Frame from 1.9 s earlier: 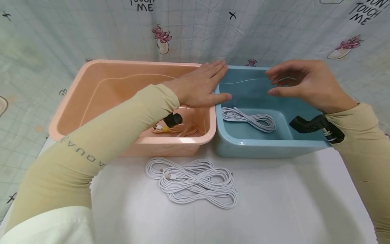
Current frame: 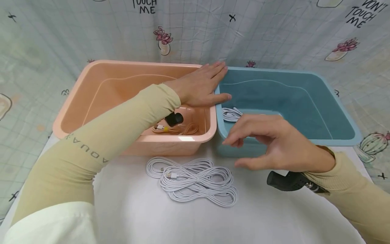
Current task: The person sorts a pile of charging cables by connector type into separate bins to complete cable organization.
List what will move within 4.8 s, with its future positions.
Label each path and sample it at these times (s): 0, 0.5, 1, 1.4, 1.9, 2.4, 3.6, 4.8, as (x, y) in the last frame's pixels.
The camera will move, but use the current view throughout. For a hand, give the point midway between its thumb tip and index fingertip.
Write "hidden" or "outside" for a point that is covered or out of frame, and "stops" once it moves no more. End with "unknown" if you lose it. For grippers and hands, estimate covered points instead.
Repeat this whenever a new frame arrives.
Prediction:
right hand: (231, 157) (204, 190) (193, 194) (189, 187) (190, 184) (191, 183) (191, 181) (193, 176)

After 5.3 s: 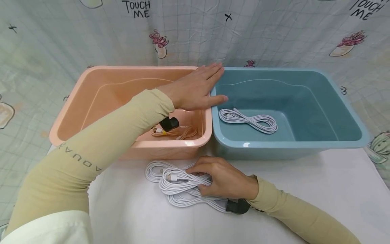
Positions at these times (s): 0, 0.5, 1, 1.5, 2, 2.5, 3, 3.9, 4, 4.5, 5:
coiled white charging cable: (198, 180) (199, 181) (199, 183) (200, 185) (204, 187) (214, 184) (227, 173) (250, 125) (252, 122) (263, 105) (275, 94)
right hand: (192, 181) (192, 182) (192, 184) (193, 187) (198, 189) (207, 184) (220, 174) (249, 126) (251, 123) (265, 108) (276, 95)

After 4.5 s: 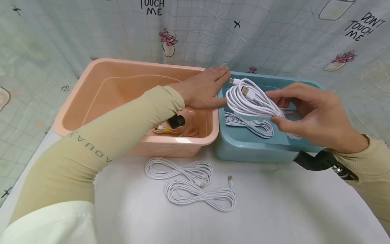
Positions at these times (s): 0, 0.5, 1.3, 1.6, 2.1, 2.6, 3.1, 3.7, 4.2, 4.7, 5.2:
coiled white charging cable: (272, 109) (282, 100) (280, 88) (277, 88) (274, 91) (273, 93) (272, 92) (251, 122) stops
right hand: (273, 112) (282, 100) (280, 88) (275, 87) (272, 89) (272, 92) (272, 92) (273, 91) (273, 92) (274, 88) (273, 91)

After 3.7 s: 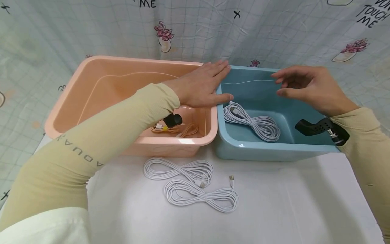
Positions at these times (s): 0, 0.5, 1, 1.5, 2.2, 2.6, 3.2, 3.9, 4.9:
right hand: (277, 86) (276, 87) (278, 82) (277, 86) (257, 122) (241, 146) (222, 180) (202, 196) (202, 196)

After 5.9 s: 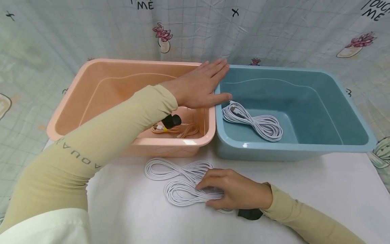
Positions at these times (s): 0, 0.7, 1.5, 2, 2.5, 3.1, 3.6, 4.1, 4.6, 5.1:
coiled white charging cable: (204, 196) (205, 196) (208, 198) (208, 197) (209, 197) (210, 195) (211, 193) (213, 189) (217, 184) (219, 181)
right hand: (200, 200) (200, 202) (201, 201) (200, 200) (202, 198) (202, 197) (204, 194) (206, 192) (210, 186) (211, 182)

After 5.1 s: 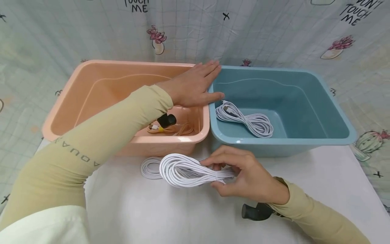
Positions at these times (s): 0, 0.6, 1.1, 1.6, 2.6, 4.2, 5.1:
coiled white charging cable: (214, 175) (213, 174) (223, 160) (233, 140) (260, 108) (281, 86) (281, 74)
right hand: (207, 177) (206, 176) (216, 161) (229, 141) (254, 109) (275, 86) (277, 72)

